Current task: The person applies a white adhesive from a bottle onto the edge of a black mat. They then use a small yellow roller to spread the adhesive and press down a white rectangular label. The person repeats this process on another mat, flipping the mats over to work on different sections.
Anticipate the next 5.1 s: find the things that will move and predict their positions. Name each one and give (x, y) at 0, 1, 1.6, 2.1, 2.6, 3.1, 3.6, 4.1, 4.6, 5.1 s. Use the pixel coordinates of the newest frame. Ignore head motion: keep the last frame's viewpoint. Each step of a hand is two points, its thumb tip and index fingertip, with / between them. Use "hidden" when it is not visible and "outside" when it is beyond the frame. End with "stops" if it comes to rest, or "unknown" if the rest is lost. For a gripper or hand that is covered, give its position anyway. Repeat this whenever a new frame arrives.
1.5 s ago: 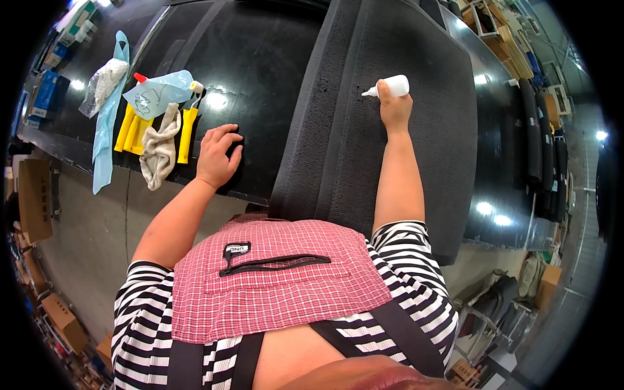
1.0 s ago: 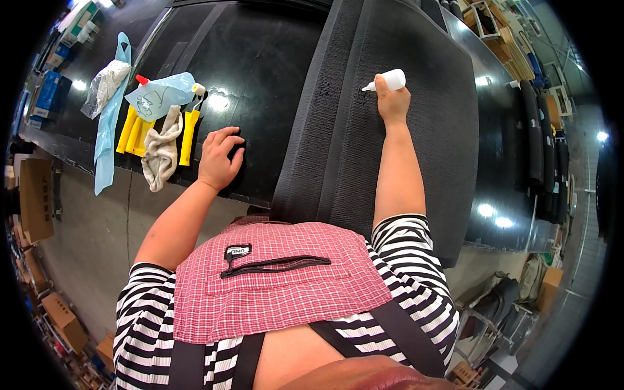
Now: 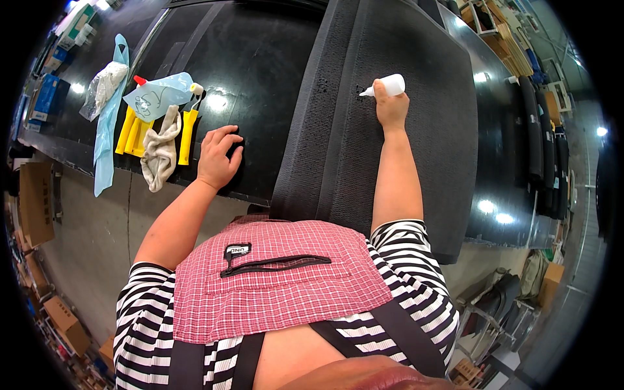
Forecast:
white glue bottle: (388, 86) (250, 102) (252, 102) (246, 102) stops
small yellow-handled roller: (188, 128) (188, 128) (188, 128) (188, 128) (188, 128) (188, 128) (211, 123) (269, 162) (396, 188) (408, 164)
white rectangular label: hidden hidden hidden hidden hidden (100, 133) (135, 148) (226, 163) (342, 194) (371, 181)
left hand: (239, 148)/(239, 140) (240, 164)/(241, 158) (96, 123)/(99, 119) (110, 94)/(111, 94) (104, 97)/(104, 98) (100, 137)/(97, 138) (130, 156)/(133, 143) (223, 166)/(227, 149) (339, 195)/(345, 175) (351, 185)/(350, 178)
right hand: (375, 81)/(377, 85) (264, 92)/(257, 110) (282, 100)/(256, 112) (260, 151)/(246, 163) (182, 134)/(186, 134) (179, 120)/(180, 119) (204, 140)/(213, 127) (234, 179)/(243, 163) (364, 194)/(363, 185) (378, 174)/(376, 171)

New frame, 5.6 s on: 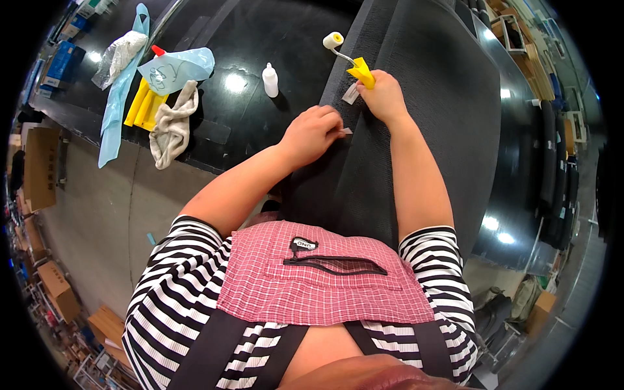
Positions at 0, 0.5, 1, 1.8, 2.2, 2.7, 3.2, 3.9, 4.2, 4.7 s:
small yellow-handled roller: (363, 73) (360, 64) (357, 64) (419, 113) (413, 114) (418, 109) (398, 83) (393, 79) (395, 74) (423, 123)
white rectangular label: (351, 94) (350, 81) stops
white rectangular label: (346, 132) (353, 109) (354, 102) (368, 104) (388, 121) (393, 120) (385, 98) (384, 92) stops
left hand: (340, 135)/(336, 129) (352, 115)/(349, 107) (354, 108)/(351, 101) (363, 111)/(359, 107) (388, 125)/(383, 126) (386, 118)/(388, 119) (373, 124)/(379, 118) (379, 114)/(382, 101) stops
right hand: (359, 85)/(364, 82) (357, 73)/(364, 70) (356, 73)/(363, 70) (404, 118)/(406, 108) (393, 120)/(393, 118) (400, 114)/(397, 112) (390, 92)/(394, 90) (389, 88)/(393, 85) (387, 84)/(395, 82) (408, 137)/(416, 119)

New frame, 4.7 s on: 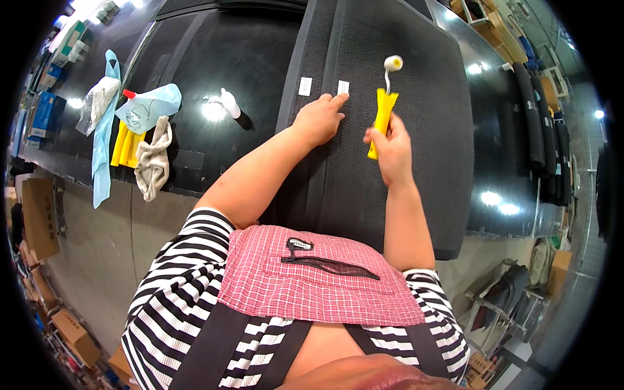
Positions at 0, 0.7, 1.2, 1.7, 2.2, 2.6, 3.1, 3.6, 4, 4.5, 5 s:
small yellow-handled roller: (384, 111) (354, 123) (360, 113) (367, 110) (358, 125) (355, 132) (353, 134) (357, 121) (358, 112) (362, 120) (356, 119)
left hand: (341, 116)/(342, 101) (340, 163)/(347, 142) (343, 168)/(349, 143) stops
right hand: (372, 128)/(378, 109) (350, 145)/(358, 117) (358, 130)/(363, 103) (364, 125)/(372, 99) (358, 143)/(362, 115) (354, 153)/(361, 123) (351, 155)/(358, 125) (359, 141)/(364, 112) (357, 130)/(364, 103) (360, 140)/(366, 111) (355, 136)/(362, 109)

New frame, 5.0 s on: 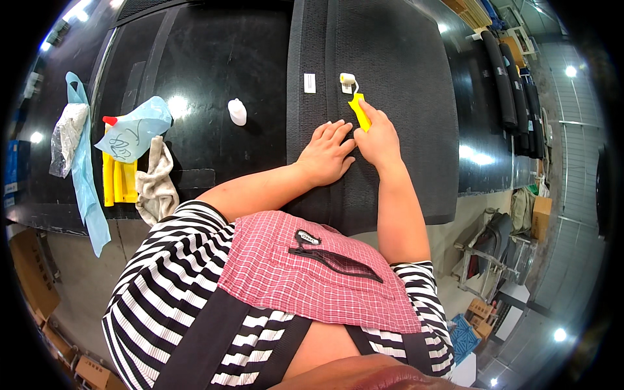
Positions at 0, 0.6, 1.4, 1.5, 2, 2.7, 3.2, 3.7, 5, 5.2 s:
small yellow-handled roller: (360, 111) (370, 105) (357, 124) (358, 126) (376, 131) (318, 114) (316, 99) (337, 90) (319, 127) (320, 130)
left hand: (350, 159)/(355, 138) (350, 158)/(353, 140) (349, 156)/(352, 138) (349, 156)/(353, 138) (351, 159)/(353, 140) (316, 175)/(320, 150) stops
right hand: (362, 128)/(364, 101) (370, 124)/(372, 95) (358, 144)/(361, 116) (359, 146)/(361, 116) (373, 151)/(381, 122) (318, 134)/(320, 108) (316, 119)/(320, 92) (340, 107)/(338, 82) (320, 148)/(321, 119) (322, 150)/(322, 122)

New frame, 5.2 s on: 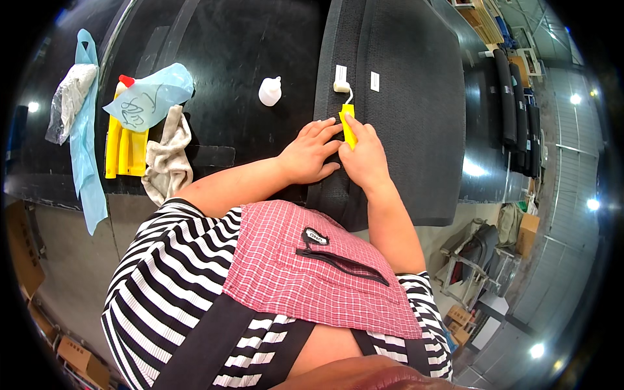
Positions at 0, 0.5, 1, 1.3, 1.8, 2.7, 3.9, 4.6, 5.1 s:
small yellow-handled roller: (348, 123) (349, 115) (344, 116) (344, 115) (342, 115) (343, 112) (387, 184) (367, 135) (349, 102)
left hand: (336, 166)/(342, 143) (331, 151)/(336, 140) (338, 77)/(336, 66) (331, 71)/(333, 64) (328, 70)/(331, 65) (329, 67)/(333, 64) (339, 87)/(342, 76) (324, 55)/(328, 51) (329, 130)/(332, 125)
right hand: (348, 143)/(350, 115) (348, 135)/(351, 107) (336, 138)/(343, 110) (336, 138)/(343, 110) (336, 138)/(341, 111) (337, 137)/(340, 110) (371, 199)/(390, 175) (359, 153)/(367, 125) (347, 118)/(352, 90)

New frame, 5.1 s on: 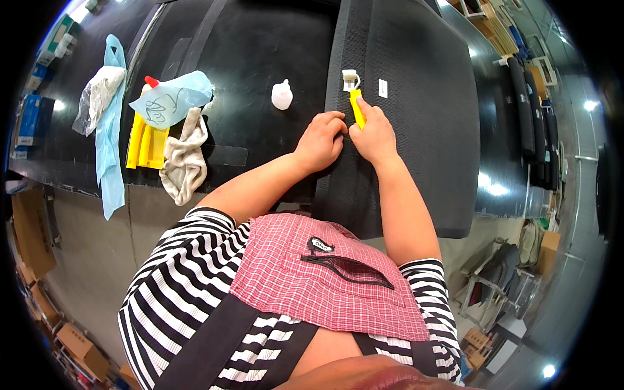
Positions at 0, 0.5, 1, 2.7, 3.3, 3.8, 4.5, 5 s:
small yellow-handled roller: (357, 107) (357, 100) (387, 91) (274, 174) (242, 142) (242, 142) (242, 142) hidden
white rectangular label: (348, 84) (348, 84) (348, 84) (348, 84) (348, 84) (348, 84) (384, 71) outside
white rectangular label: (383, 89) (383, 89) (383, 89) (383, 89) (383, 89) (383, 89) (417, 92) outside
stack of black mats: (402, 117) (402, 117) (402, 117) (402, 117) (402, 117) (399, 120) (431, 147) (483, 85)
left hand: (339, 136)/(342, 131) (341, 138)/(344, 132) (342, 138)/(345, 132) (243, 144)/(245, 134) (326, 167)/(312, 145) (329, 138)/(325, 149) (389, 176)/(377, 144) (458, 77)/(438, 28)
right hand: (356, 124)/(361, 97) (357, 117)/(362, 91) (383, 105)/(394, 82) (269, 179)/(273, 148) (426, 159)/(429, 150) (475, 161)/(462, 164) (497, 178)/(496, 170) (549, 157)/(548, 149)

